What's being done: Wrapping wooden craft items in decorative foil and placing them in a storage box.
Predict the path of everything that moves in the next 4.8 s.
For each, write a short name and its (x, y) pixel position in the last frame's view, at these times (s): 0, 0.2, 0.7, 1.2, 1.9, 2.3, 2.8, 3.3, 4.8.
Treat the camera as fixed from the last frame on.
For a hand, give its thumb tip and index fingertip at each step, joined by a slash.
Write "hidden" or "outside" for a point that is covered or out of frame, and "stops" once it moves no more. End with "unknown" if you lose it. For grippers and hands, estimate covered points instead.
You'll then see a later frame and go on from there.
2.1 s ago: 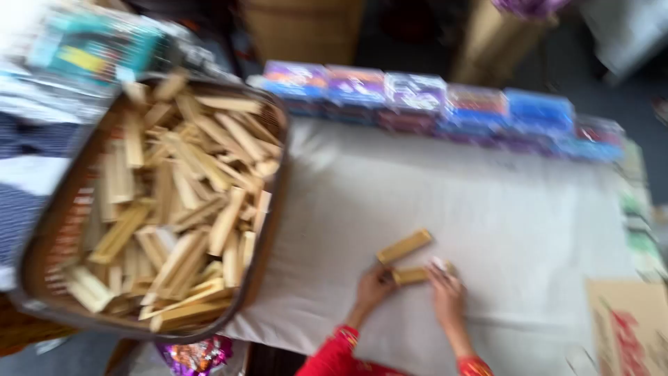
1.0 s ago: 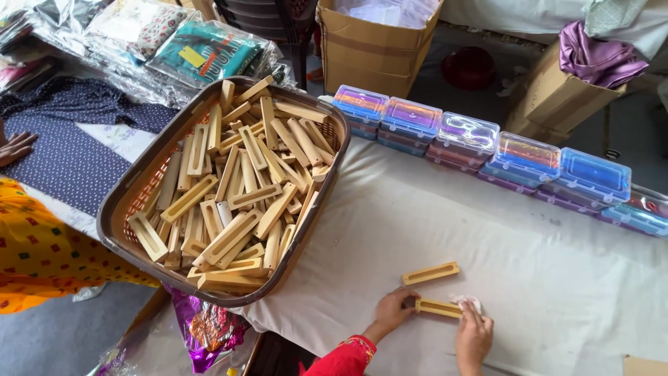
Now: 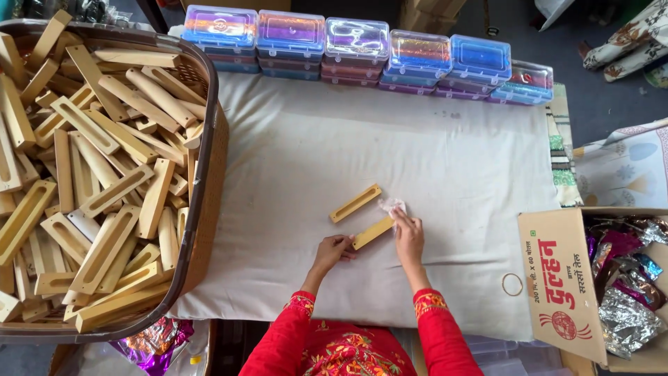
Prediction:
slotted wooden block: (373, 232) (377, 230) (377, 232) (375, 229) (379, 226) (369, 229) (370, 225) (368, 246) (371, 228)
small white cloth: (394, 208) (370, 223) (418, 248) (410, 235) (355, 237) (392, 218) (370, 222) (371, 233) (379, 215)
left hand: (353, 236)/(354, 245) (351, 234)/(354, 242) (352, 242)/(352, 230) (356, 249)/(351, 235) (354, 245)/(347, 234) (355, 245)/(349, 231) (348, 236)/(352, 243) (368, 270)/(359, 242) (355, 245)/(356, 236)
right hand: (396, 224)/(391, 208) (370, 245)/(362, 227) (432, 249)/(424, 241) (409, 241)/(412, 229) (362, 239)/(358, 230) (393, 221)/(391, 214) (377, 230)/(365, 220) (375, 244)/(365, 234) (388, 221)/(381, 210)

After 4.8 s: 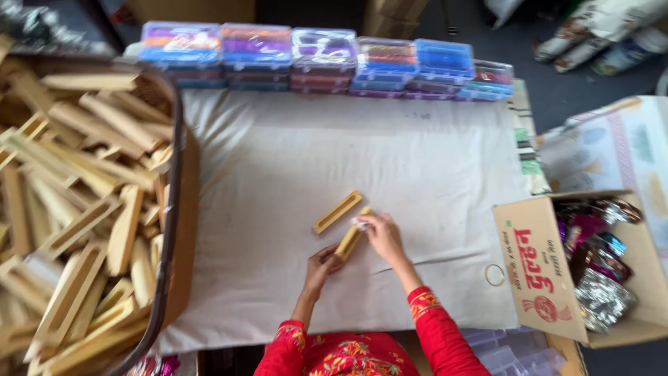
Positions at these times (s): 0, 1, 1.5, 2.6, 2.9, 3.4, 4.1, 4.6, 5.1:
slotted wooden block: (353, 236) (360, 239) (337, 214) (367, 241) (359, 246) stops
small white cloth: (360, 222) (344, 253) (401, 235) (357, 244) (379, 230) (374, 234) (386, 224) (386, 223) (384, 228)
left hand: (339, 255)/(339, 245) (336, 253)/(341, 249) (311, 231)/(316, 224) (339, 252)/(349, 255) (339, 247)/(347, 253) (340, 247)/(348, 251) (342, 247)/(350, 250) (340, 246)/(347, 249) (346, 251)/(350, 251)
right hand: (369, 227)/(361, 217) (351, 258)/(347, 252) (403, 247)/(401, 233) (366, 250)/(363, 232) (386, 241)/(378, 227) (375, 248)/(368, 235) (389, 234)/(381, 221) (392, 234)/(384, 222) (391, 244)/(382, 228)

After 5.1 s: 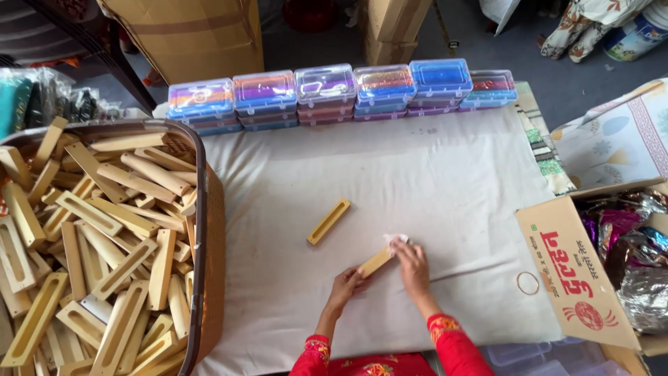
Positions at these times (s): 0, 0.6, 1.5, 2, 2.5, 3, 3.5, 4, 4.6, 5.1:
small white cloth: (396, 242) (396, 239) (372, 255) (416, 249) (416, 247) (375, 254) (367, 259) (363, 258) (378, 250) (373, 252)
left hand: (361, 269)/(365, 268) (360, 273)/(359, 261) (358, 274)/(356, 262) (356, 264)/(353, 261) (357, 270)/(354, 255) (364, 271)/(362, 261) stops
right hand: (405, 258)/(393, 242) (401, 254)/(394, 241) (379, 269)/(368, 258) (418, 261)/(413, 249) (414, 257)/(412, 247) (381, 266)/(376, 258) (371, 270)/(370, 265) (367, 271)/(363, 262) (390, 265)/(374, 252) (384, 267)/(371, 257)

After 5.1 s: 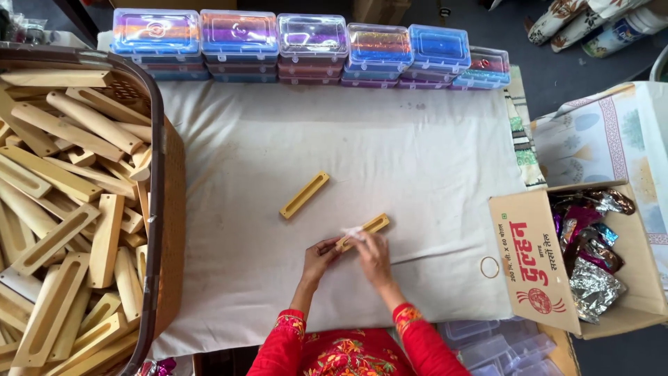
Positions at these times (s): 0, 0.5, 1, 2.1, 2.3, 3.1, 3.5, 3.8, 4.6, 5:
small white cloth: (353, 233) (352, 232) (354, 234) (344, 241) (375, 225) (342, 235) (336, 228) (367, 210) (350, 228) (343, 241)
right hand: (363, 249)/(351, 237) (362, 243)/(351, 235) (363, 250)/(349, 235) (358, 253)/(344, 236) (383, 241)/(372, 226) (351, 247)/(340, 235) (343, 240)/(338, 227) (371, 222)/(366, 210) (357, 243)/(345, 229) (350, 249)/(348, 243)

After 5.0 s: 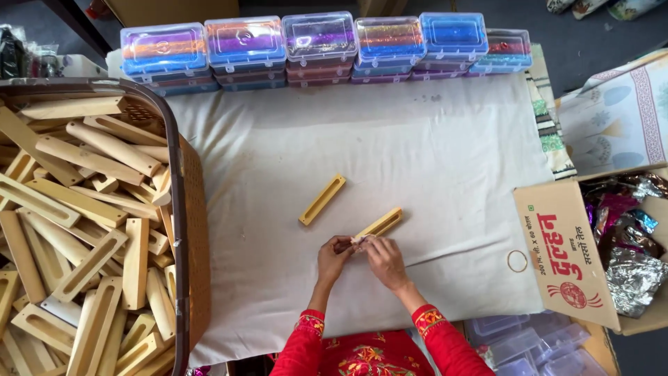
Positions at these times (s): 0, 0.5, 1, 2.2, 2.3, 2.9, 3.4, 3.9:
small white cloth: (360, 241) (362, 241) (358, 238) (391, 216) (392, 214) (377, 220) (391, 204) (380, 213)
right hand: (368, 249)/(365, 243) (366, 250)/(362, 243) (369, 254)/(353, 241) (399, 232)/(387, 217) (400, 230)/(390, 214) (387, 238)/(371, 221) (401, 219)/(389, 201) (388, 223)/(376, 214)

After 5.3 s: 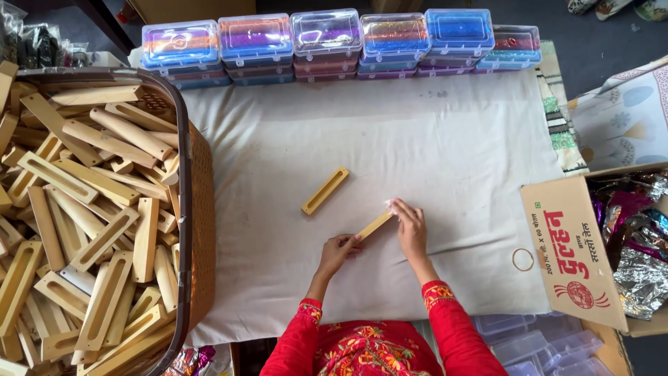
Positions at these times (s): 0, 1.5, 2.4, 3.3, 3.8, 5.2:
slotted wooden block: (376, 223) (365, 205) (376, 214) (365, 219) (360, 214) hidden
slotted wooden block: (325, 191) (325, 191) (325, 191) (325, 191) (328, 183) (361, 211)
small white cloth: (391, 206) (401, 198) (372, 224) (492, 193) (499, 207) (500, 208)
left hand: (358, 235)/(360, 238) (356, 234)/(353, 227) (356, 236)/(352, 225) (340, 228)/(338, 221) (321, 206)/(315, 190) (345, 222)/(348, 201)
right hand: (402, 218)/(392, 202) (410, 212)/(405, 197) (379, 239)/(371, 227) (493, 201)/(495, 188) (475, 220)/(496, 208) (485, 224)/(492, 211)

